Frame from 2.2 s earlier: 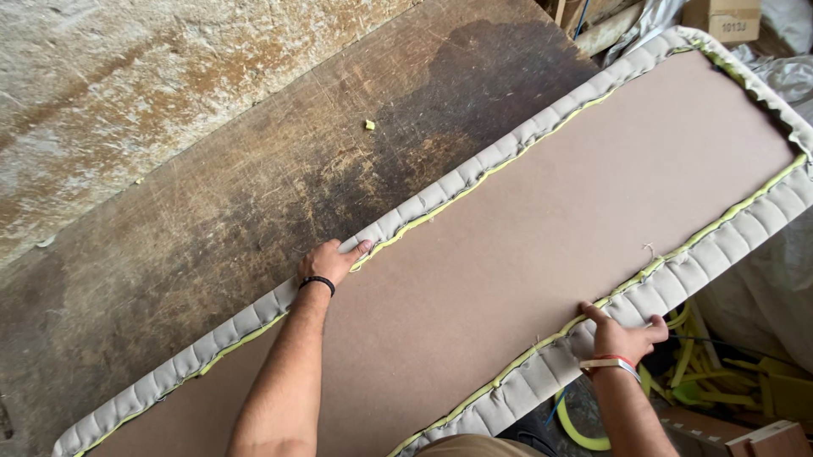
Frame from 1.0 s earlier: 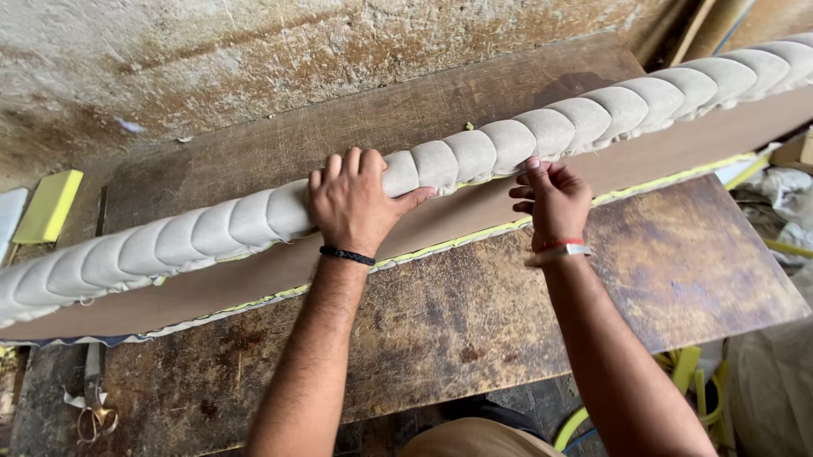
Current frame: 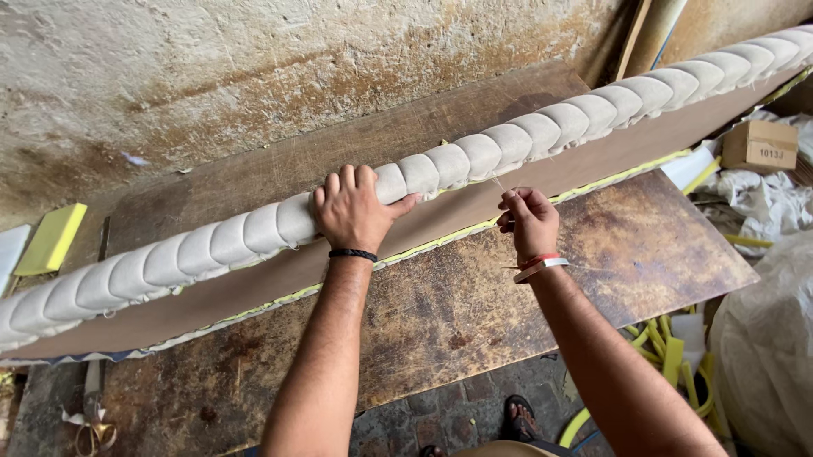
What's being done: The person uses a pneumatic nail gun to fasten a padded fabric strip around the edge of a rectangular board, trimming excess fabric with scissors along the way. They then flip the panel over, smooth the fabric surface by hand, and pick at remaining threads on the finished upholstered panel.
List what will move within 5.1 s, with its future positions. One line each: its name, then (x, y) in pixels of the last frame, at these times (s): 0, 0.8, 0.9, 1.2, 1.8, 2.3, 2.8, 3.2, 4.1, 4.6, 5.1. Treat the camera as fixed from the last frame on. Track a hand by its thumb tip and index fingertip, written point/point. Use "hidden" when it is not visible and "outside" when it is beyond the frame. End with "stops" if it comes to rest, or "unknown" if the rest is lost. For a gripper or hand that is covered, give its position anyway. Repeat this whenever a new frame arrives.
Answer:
long cream ribbed upholstered panel: (406, 203) (398, 206) (399, 206) (399, 209) (435, 293) (449, 320) (464, 320) stops
left hand: (417, 200)/(369, 185) (407, 199)/(360, 191) (407, 200)/(361, 191) (409, 201)/(360, 195) (436, 370)/(420, 298) (429, 421)/(451, 394) (458, 361)/(437, 324) (455, 344)/(430, 308) (432, 281)/(408, 261) (426, 244)/(425, 238) (424, 245)/(424, 245)
right hand: (512, 192)/(509, 196) (485, 181)/(482, 189) (488, 186)/(485, 193) (490, 233)/(482, 239) (580, 298)/(562, 312) (543, 406)/(538, 417) (498, 350)/(499, 306) (485, 287)/(487, 253) (468, 260)/(473, 232) (475, 265)/(483, 236) (477, 264)/(483, 236)

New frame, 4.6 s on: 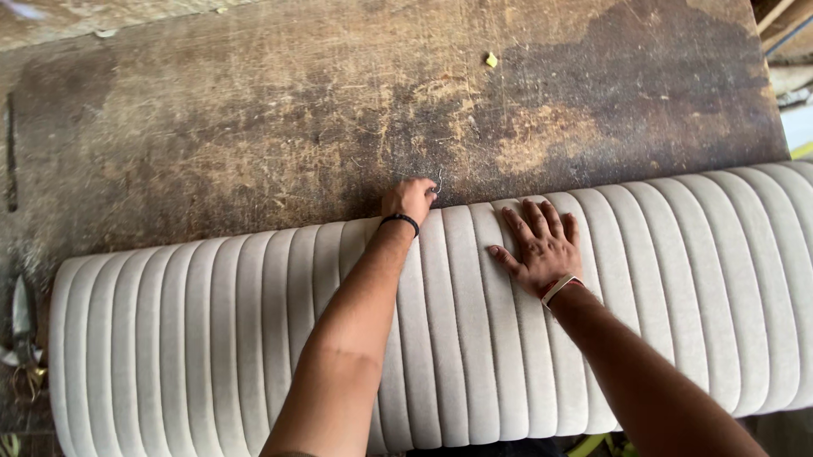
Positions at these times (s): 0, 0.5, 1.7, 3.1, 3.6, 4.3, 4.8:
left hand: (434, 193)/(434, 183) (432, 192)/(432, 192) (518, 297)/(519, 296) (507, 386)/(504, 380) (448, 399)/(446, 382) (410, 376)/(404, 373) (340, 353)/(343, 336)
right hand: (490, 248)/(509, 207) (492, 250)/(510, 209) (728, 280)/(766, 248) (516, 381)/(507, 380) (458, 378)/(454, 379) (413, 347)/(411, 350) (362, 326)/(358, 317)

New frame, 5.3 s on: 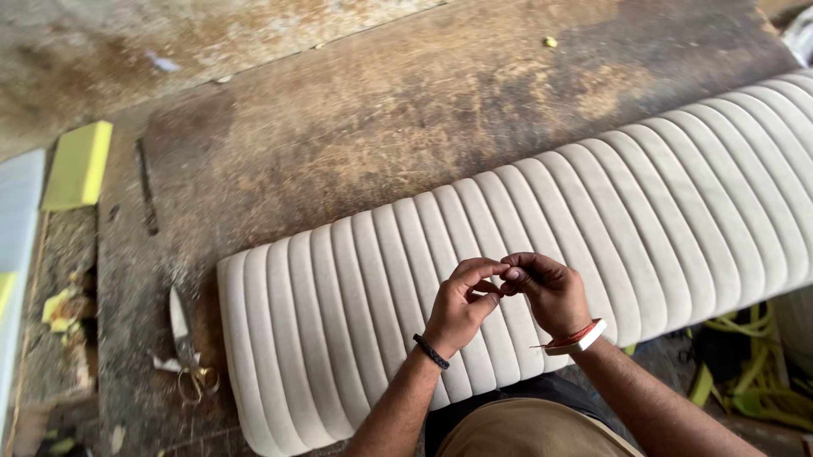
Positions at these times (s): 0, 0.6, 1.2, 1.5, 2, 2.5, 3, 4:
left hand: (495, 296)/(507, 271) (544, 309)/(559, 291) (637, 344)/(661, 318) (620, 329)/(658, 309) (611, 314)/(637, 305) (638, 343)/(653, 339) (690, 368)/(697, 357) (743, 405)/(761, 390)
right hand: (511, 272)/(505, 263) (566, 292)/(558, 282) (647, 317)/(642, 300) (646, 307)/(640, 292) (640, 308)/(632, 291) (650, 344)/(651, 331) (696, 361)/(691, 344) (749, 389)/(745, 368)

